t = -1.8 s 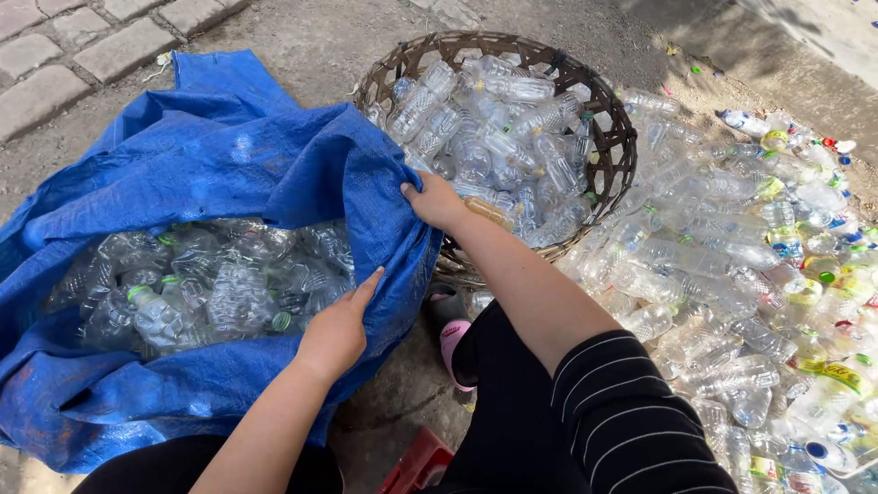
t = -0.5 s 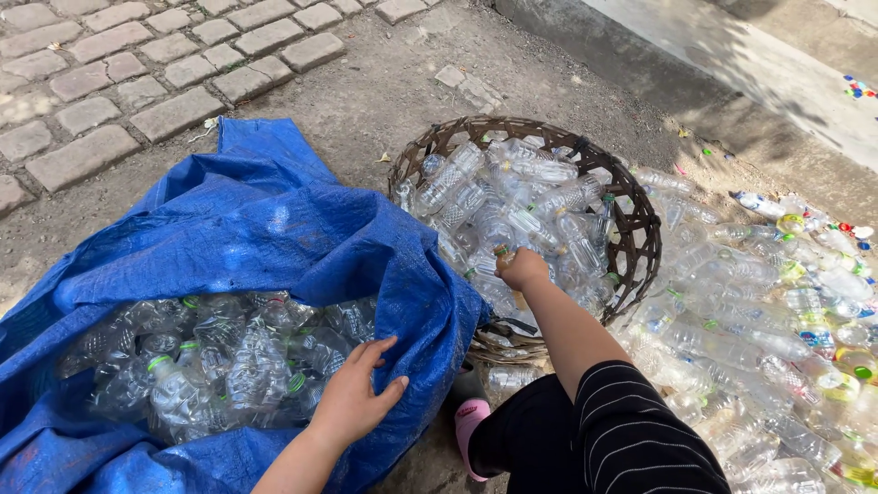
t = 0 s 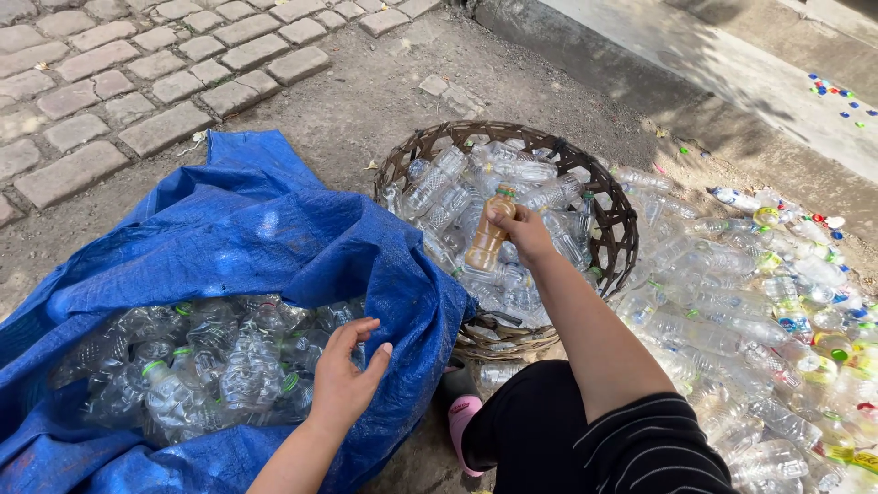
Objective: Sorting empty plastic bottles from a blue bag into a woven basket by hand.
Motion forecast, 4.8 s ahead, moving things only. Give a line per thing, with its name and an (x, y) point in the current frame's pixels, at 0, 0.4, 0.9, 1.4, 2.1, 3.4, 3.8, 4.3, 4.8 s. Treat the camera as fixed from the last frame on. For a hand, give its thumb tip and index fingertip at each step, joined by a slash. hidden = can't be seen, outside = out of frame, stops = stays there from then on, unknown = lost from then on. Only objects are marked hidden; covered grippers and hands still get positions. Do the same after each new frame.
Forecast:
small brown-tinted bottle: (490, 231) (398, 311) (392, 332) (407, 324) (378, 318) (319, 336) stops
clear bottle with yellow neck ring: hidden (488, 272) (488, 272) (488, 272) (488, 272) (484, 284) (488, 274) (429, 280) (366, 346)
left hand: (386, 351)/(378, 326) (386, 338)/(400, 327) (371, 342)/(413, 346) (420, 350)/(421, 346) (399, 340)/(377, 323) (318, 359)/(330, 348) (329, 347)/(340, 335) (390, 368)/(359, 311) (368, 360)/(335, 315)
right hand: (493, 217)/(495, 211) (399, 288)/(390, 286) (397, 298)/(374, 313) (390, 304)/(389, 300) (380, 294)/(378, 264) (500, 309)/(509, 280) (495, 286)/(510, 273) (443, 288)/(433, 286) (414, 279)/(389, 325)

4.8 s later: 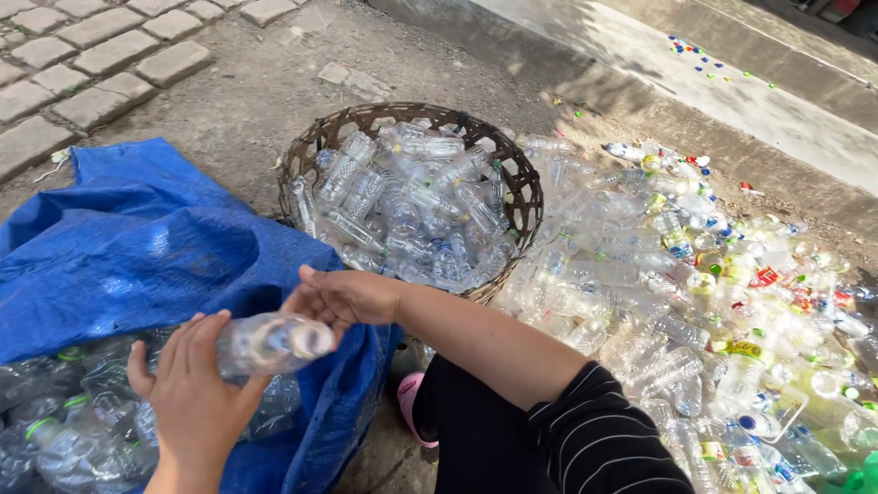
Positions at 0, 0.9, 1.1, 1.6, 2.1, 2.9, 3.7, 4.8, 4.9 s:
clear bottle with yellow neck ring: (268, 344) (263, 359) (274, 359) (278, 351) (274, 350) (248, 351) (275, 335) (235, 301) (211, 331)
left hand: (273, 359)/(224, 318) (235, 403)/(308, 364) (261, 399)/(304, 368) (292, 400)/(302, 375) (304, 386)/(297, 384) (313, 363)/(306, 360) (248, 405)/(312, 355) (277, 370)/(241, 329) (234, 397)/(196, 356)
right hand: (307, 266)/(290, 318) (258, 294)/(237, 294) (260, 304)/(247, 303) (268, 305)/(258, 298) (251, 332)/(251, 312) (238, 353)/(247, 327) (261, 294)/(253, 286) (324, 243)/(306, 238) (337, 231)/(320, 227)

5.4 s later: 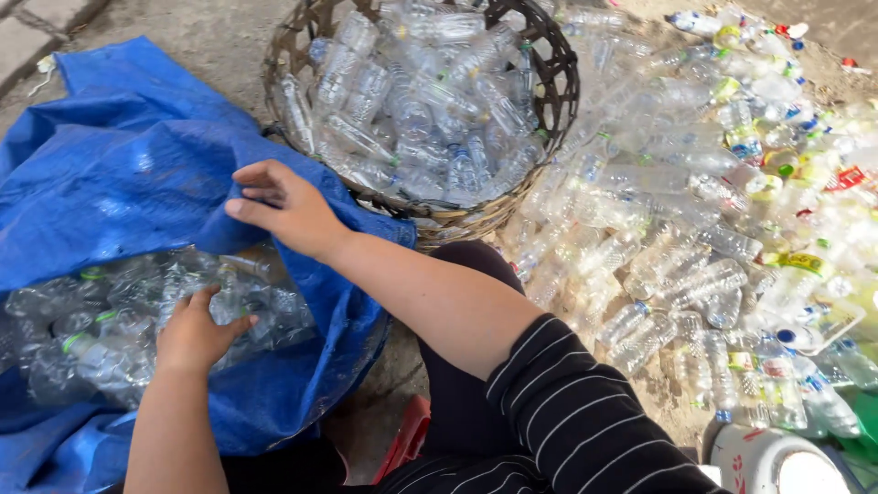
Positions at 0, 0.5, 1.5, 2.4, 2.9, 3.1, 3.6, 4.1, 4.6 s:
clear textured bottle with green neck ring: hidden hidden (546, 276) (566, 251) (299, 199) (330, 238) (344, 272) (331, 295) (333, 295)
left hand: (252, 316)/(214, 291) (233, 295)/(221, 287) (269, 292)/(262, 280) (284, 276)/(283, 261) (354, 296)/(321, 238) (335, 311)/(335, 262) (303, 328)/(367, 309) (303, 366)/(357, 337) (337, 361)/(355, 330)
right hand: (229, 211)/(237, 173) (362, 162)/(354, 132) (532, 283)/(549, 285) (558, 281)/(571, 283) (347, 286)/(348, 244) (354, 180)/(337, 190) (351, 198)/(324, 199) (328, 229)/(310, 210) (316, 238)/(307, 210)

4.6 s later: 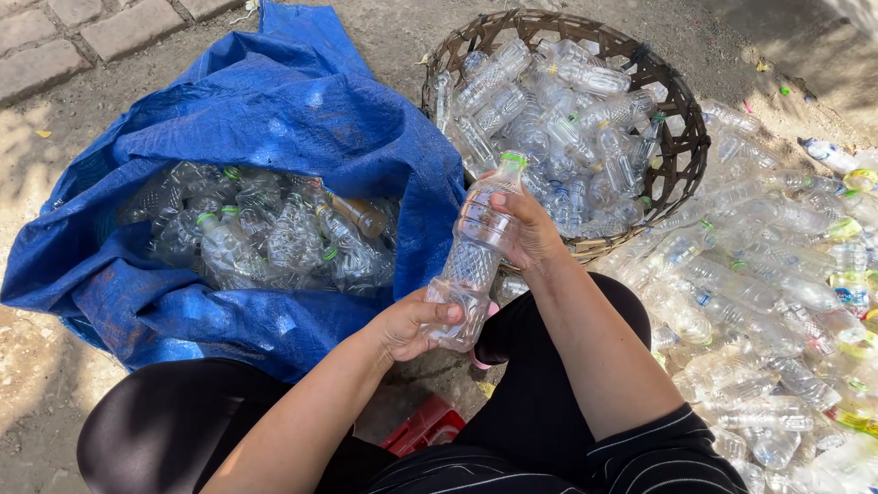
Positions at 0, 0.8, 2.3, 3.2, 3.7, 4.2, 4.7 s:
clear textured bottle with green neck ring: (477, 254) (448, 242) (474, 251) (363, 206) (319, 250) (336, 229) (336, 229)
left hand: (459, 310)/(476, 293) (456, 279)/(433, 277) (491, 292)/(476, 278) (391, 253)/(374, 240) (338, 261)/(306, 283) (380, 262)/(355, 255) (372, 259)/(363, 250)
right hand: (492, 199)/(482, 177) (432, 219)/(460, 199) (475, 220)/(481, 208) (459, 193)/(456, 147) (428, 194)/(434, 168) (430, 202)/(436, 178) (415, 208)/(421, 187)

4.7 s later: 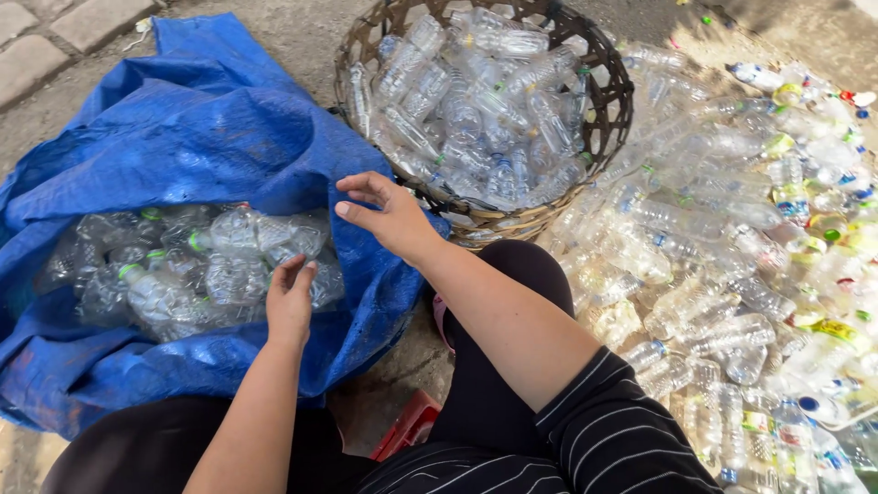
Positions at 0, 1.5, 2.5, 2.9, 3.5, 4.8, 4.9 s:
large clear bottle with blue neck ring: hidden (485, 109) (476, 118) (481, 119) (511, 85) (374, 257) (377, 258)
left hand: (313, 265)/(304, 258) (359, 293)/(354, 281) (357, 298)/(354, 285) (352, 279)/(350, 267) (357, 258)/(348, 245) (334, 319)/(366, 265) (340, 318)/(371, 268)
right hand: (337, 208)/(341, 184) (472, 128)/(513, 132) (477, 121)/(513, 141) (501, 114)/(492, 132) (563, 119)/(553, 139) (428, 135)/(407, 130) (423, 145)/(392, 131)

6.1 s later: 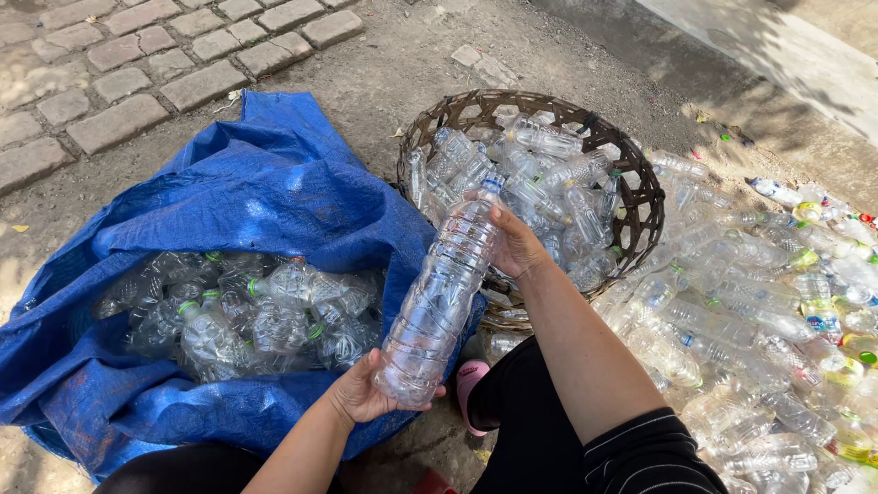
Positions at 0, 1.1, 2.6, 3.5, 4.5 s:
large clear bottle with blue neck ring: (442, 292) (443, 294) (447, 293) (420, 294) (435, 296)
left hand: (374, 352)/(427, 343) (417, 364)/(422, 338) (411, 357)/(414, 332) (413, 352)/(398, 334) (385, 327)/(411, 319)
right hand: (492, 214)/(468, 194) (460, 219)/(465, 201) (482, 217)/(473, 195) (418, 244)/(443, 221) (464, 211)/(464, 192)

